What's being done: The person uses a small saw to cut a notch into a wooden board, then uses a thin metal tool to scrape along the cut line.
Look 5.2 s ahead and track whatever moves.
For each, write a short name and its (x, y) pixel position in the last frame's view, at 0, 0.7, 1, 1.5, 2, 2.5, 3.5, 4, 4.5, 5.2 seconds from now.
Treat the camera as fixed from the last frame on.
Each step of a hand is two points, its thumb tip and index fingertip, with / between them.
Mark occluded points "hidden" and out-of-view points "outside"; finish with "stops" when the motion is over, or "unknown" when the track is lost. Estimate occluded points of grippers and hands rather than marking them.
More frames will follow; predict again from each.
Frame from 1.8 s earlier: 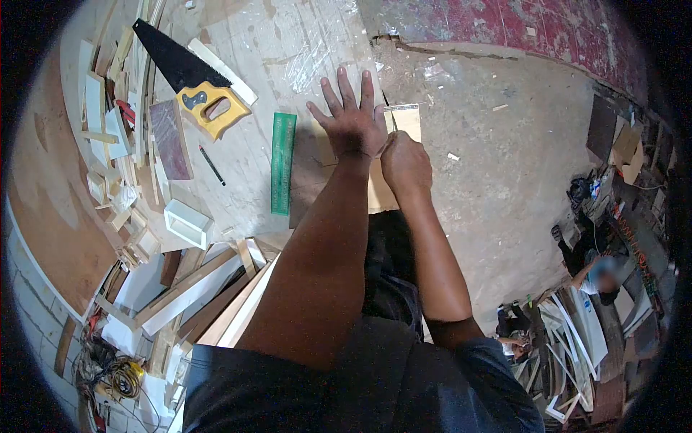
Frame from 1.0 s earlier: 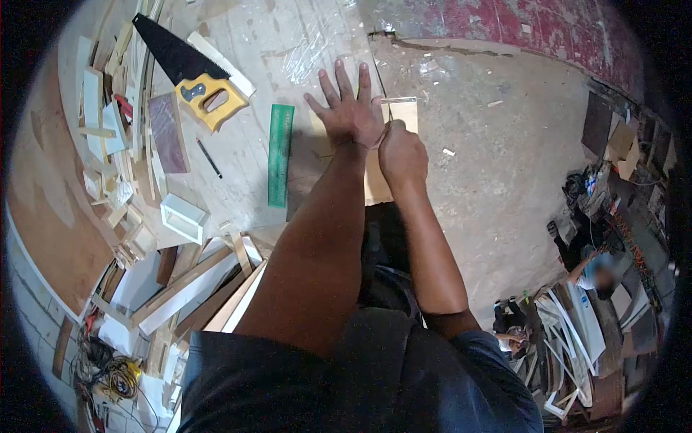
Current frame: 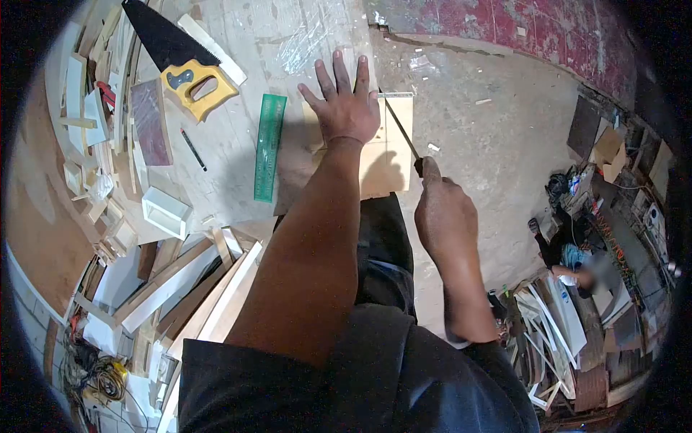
small narrow-bladed saw with black handle: (410, 144) (394, 139) (399, 135) (399, 136) (398, 136) (399, 141) (403, 146) (410, 136) (379, 137) (391, 135)
right hand: (431, 188)/(436, 177) (399, 170)/(402, 169) (407, 159)/(409, 156) (405, 154)/(407, 151) (403, 155)/(404, 149) (406, 163)/(406, 149) (400, 165)/(395, 167) (429, 162)/(416, 145) (367, 145)/(362, 155) (386, 175)/(397, 141)

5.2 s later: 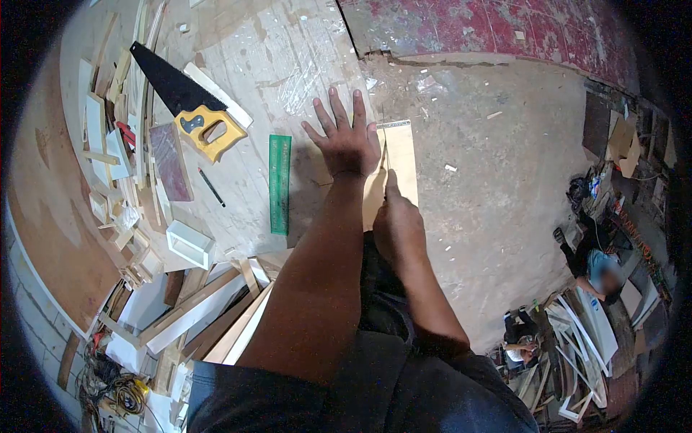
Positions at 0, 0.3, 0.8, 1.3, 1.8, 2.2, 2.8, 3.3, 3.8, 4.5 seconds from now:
small narrow-bladed saw with black handle: (389, 166) (389, 165) (392, 174) (389, 180) (392, 177) (393, 180) (390, 161) (394, 185) (390, 161) (390, 163)
right hand: (388, 205)/(396, 171) (395, 205)/(395, 170) (399, 210)/(397, 182) (388, 208)/(390, 188) (394, 194)/(395, 189) (395, 198)/(396, 195) (393, 178)/(395, 171) (398, 211)/(400, 207) (394, 182)/(394, 180) (392, 180)/(397, 175)

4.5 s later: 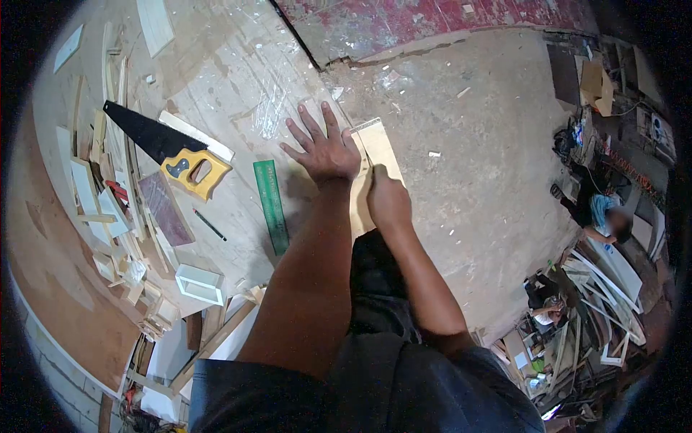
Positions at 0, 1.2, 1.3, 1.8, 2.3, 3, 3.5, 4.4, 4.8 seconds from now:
small narrow-bladed saw with black handle: (370, 162) (382, 190) (376, 175) (376, 171) (369, 162) (378, 180) (373, 170) (377, 185) (379, 187)
right hand: (376, 178)/(380, 172) (387, 212)/(393, 214) (380, 193)/(386, 193) (380, 187)/(384, 188) (373, 175)/(377, 176) (383, 197)/(388, 196) (376, 185)/(382, 184) (376, 207)/(382, 201) (381, 208)/(386, 199)

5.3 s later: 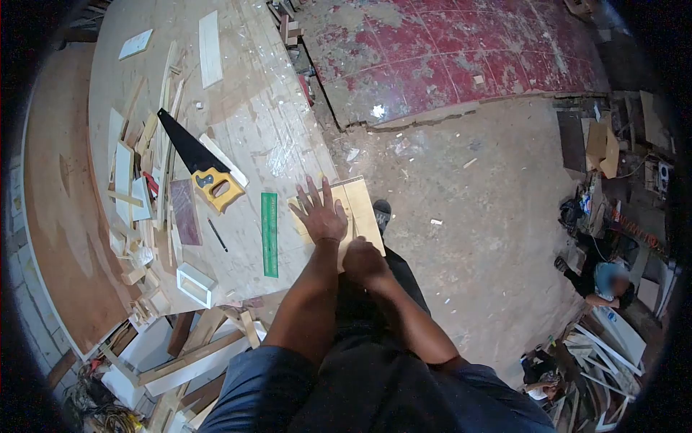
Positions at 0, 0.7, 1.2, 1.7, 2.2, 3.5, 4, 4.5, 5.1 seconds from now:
small narrow-bladed saw with black handle: (355, 229) (349, 231) (349, 235) (341, 231) (338, 202) (442, 141) (382, 173) (255, 212) (366, 216)
notched plywood board: (353, 224) (354, 222) (359, 222) (359, 221) (361, 222) (407, 176) (354, 187) (220, 193) (213, 218)
small rectangular plywood piece: hidden hidden hidden hidden hidden (255, 221) (273, 278) (275, 309) (313, 255)
left hand: (337, 200)/(323, 178) (338, 202)/(323, 178) (335, 200)/(320, 176) (338, 203)/(322, 179) (337, 202)/(321, 179) (256, 225)/(246, 228) (274, 297)/(268, 294) (274, 327)/(273, 322) (301, 277)/(297, 265)
right hand: (345, 254)/(350, 254) (341, 249)/(345, 251) (354, 253)/(359, 255) (341, 259)/(346, 259) (340, 222)/(351, 222) (430, 175)/(434, 173) (378, 197)/(382, 194) (271, 243)/(264, 231) (355, 242)/(356, 235)

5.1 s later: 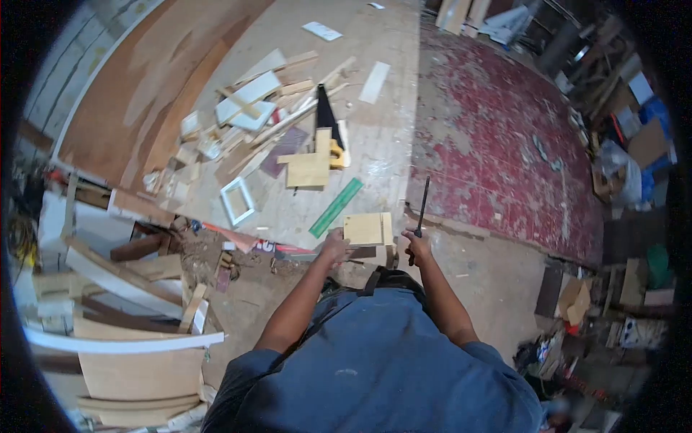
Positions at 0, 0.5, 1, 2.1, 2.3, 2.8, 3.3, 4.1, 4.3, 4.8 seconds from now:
small narrow-bladed saw with black handle: (421, 219) (411, 226) (416, 209) (263, 187) (262, 191) (262, 191) (265, 189) (260, 168) (257, 168) (253, 179)
small rectangular plywood piece: (368, 229) (386, 234) (391, 231) (239, 207) (237, 206) (237, 204) (238, 204) (236, 206) (230, 199) (238, 209)
left hand: (348, 240)/(350, 232) (374, 247)/(364, 217) (379, 232)/(375, 213) (232, 222)/(234, 221) (233, 221)/(234, 221) (230, 214)/(229, 214) (220, 200)/(218, 200) (219, 205)/(222, 203) (219, 211)/(221, 207) (236, 226)/(237, 222)
right hand: (405, 231)/(406, 230) (403, 242)/(401, 241) (408, 223)/(408, 224) (254, 203)/(256, 204) (252, 210)/(255, 212) (251, 211)/(255, 209) (256, 209)/(256, 208) (248, 184)/(250, 184) (248, 184)/(251, 185) (244, 201)/(249, 196)

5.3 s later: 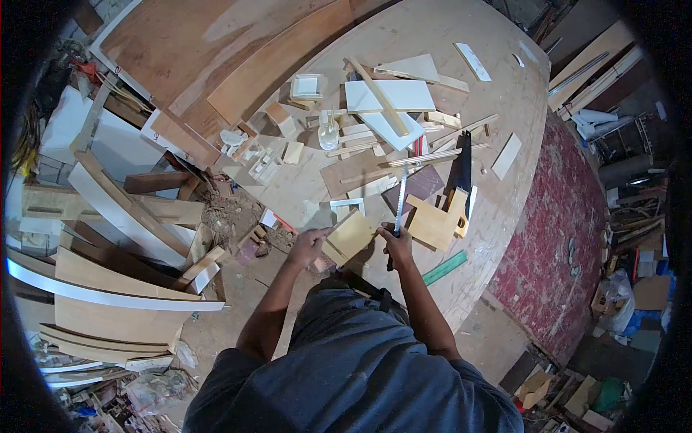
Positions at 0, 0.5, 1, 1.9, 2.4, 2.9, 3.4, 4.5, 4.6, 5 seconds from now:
small narrow-bladed saw with black handle: (399, 216) (390, 238) (382, 246) (395, 251) (395, 249) (395, 248) (392, 237) (383, 224) stops
small rectangular plywood piece: (348, 238) (354, 234) (348, 237) (345, 221) stops
left hand: (323, 238)/(328, 229) (336, 208)/(325, 191) (333, 227)/(329, 222) (329, 206)/(328, 201) (330, 209)/(329, 201) (332, 211)/(328, 199) (332, 214)/(330, 200) (333, 218)/(330, 193) (333, 218)/(329, 193) (331, 215)/(327, 198)
right hand: (379, 229)/(382, 227) (368, 250)/(374, 257) (361, 255)/(366, 261) (376, 262)/(375, 262) (375, 261)/(375, 261) (376, 261)/(376, 261) (374, 247)/(373, 245) (366, 242)/(368, 240) stops

